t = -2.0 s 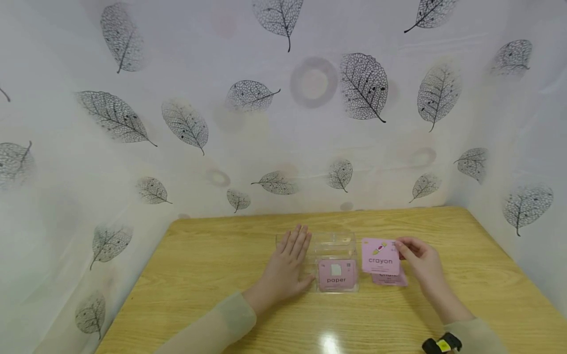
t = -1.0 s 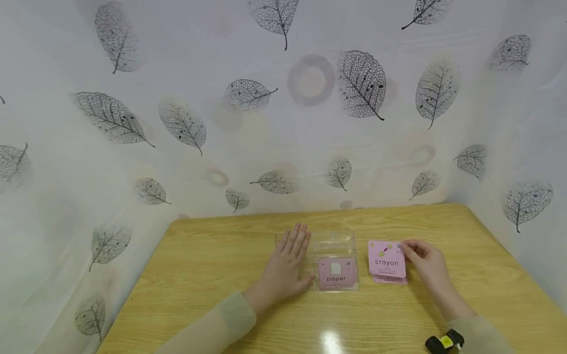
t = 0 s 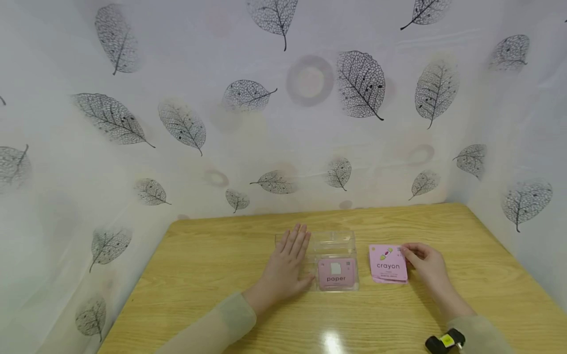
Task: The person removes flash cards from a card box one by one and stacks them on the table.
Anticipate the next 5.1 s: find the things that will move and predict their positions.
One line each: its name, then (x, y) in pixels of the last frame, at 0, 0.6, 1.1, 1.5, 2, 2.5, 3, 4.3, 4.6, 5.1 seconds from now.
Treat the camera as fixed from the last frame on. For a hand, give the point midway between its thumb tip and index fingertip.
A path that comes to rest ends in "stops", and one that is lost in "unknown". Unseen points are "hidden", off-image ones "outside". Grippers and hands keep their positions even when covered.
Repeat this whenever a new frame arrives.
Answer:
right hand: (403, 248) (403, 250) (404, 249) (404, 249) (403, 247) (401, 247) (399, 247) (385, 248) (380, 250) (372, 254)

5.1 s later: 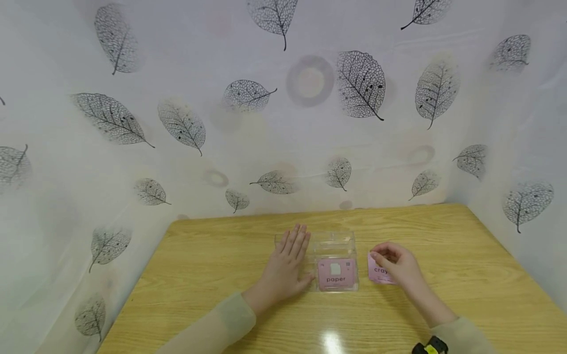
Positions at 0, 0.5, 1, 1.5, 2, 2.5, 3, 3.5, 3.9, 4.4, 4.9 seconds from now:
right hand: (372, 254) (365, 257) (361, 260) (358, 262) (354, 263) (352, 263) (352, 265) (352, 265) (353, 264) stops

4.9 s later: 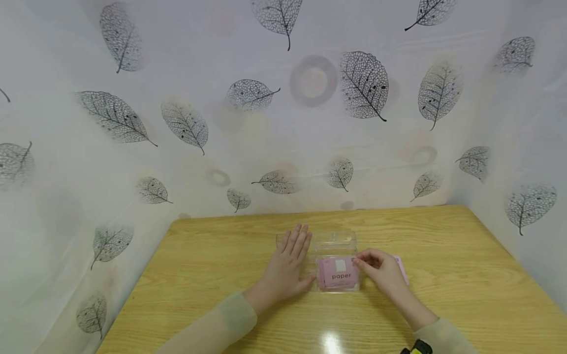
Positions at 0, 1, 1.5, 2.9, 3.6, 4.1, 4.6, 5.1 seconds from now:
pink paper flash card: (341, 271) (343, 267) (344, 265) (353, 266) (359, 265) (364, 263) (369, 261) (376, 260)
right hand: (355, 261) (358, 256) (359, 256) (367, 254) (373, 252) (377, 250) (383, 248) (390, 248)

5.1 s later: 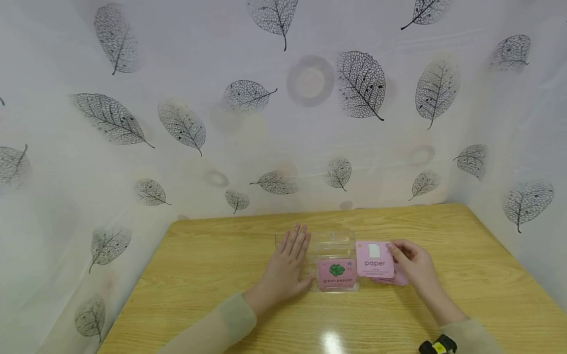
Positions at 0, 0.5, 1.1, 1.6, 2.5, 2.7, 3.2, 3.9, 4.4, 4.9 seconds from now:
pink paper flash card: (375, 260) (380, 259) (388, 260) (390, 261) (391, 264) (391, 264) (391, 265) (391, 266) (388, 269) (388, 269)
right hand: (389, 247) (395, 247) (403, 248) (405, 250) stops

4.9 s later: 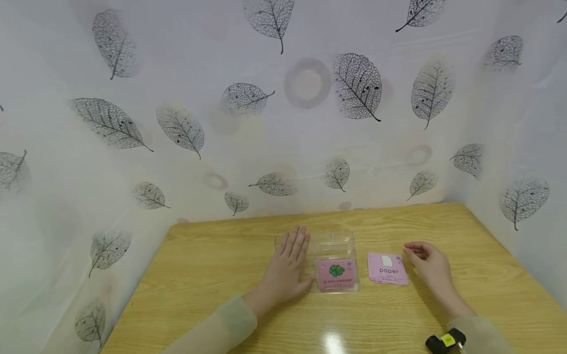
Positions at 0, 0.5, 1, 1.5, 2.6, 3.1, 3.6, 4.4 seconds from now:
right hand: (407, 250) (407, 249) (404, 249) (399, 249) (386, 250) (379, 252) (374, 253) (364, 261)

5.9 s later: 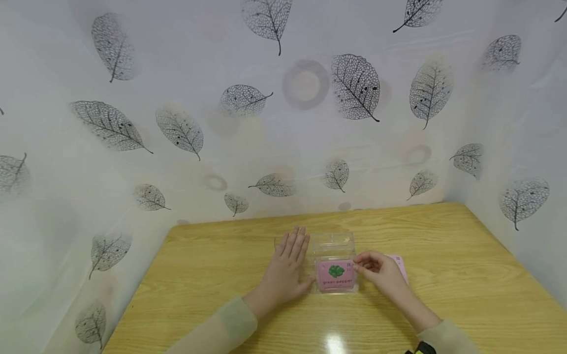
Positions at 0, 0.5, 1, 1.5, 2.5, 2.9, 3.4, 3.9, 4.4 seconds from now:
pink green pepper flash card: (336, 274) (336, 274) (336, 275) (336, 275) (338, 273) (339, 272) (340, 269) (342, 266) (346, 264)
right hand: (354, 266) (353, 267) (353, 267) (353, 267) (353, 263) (354, 261) (356, 258) (359, 256) (362, 254)

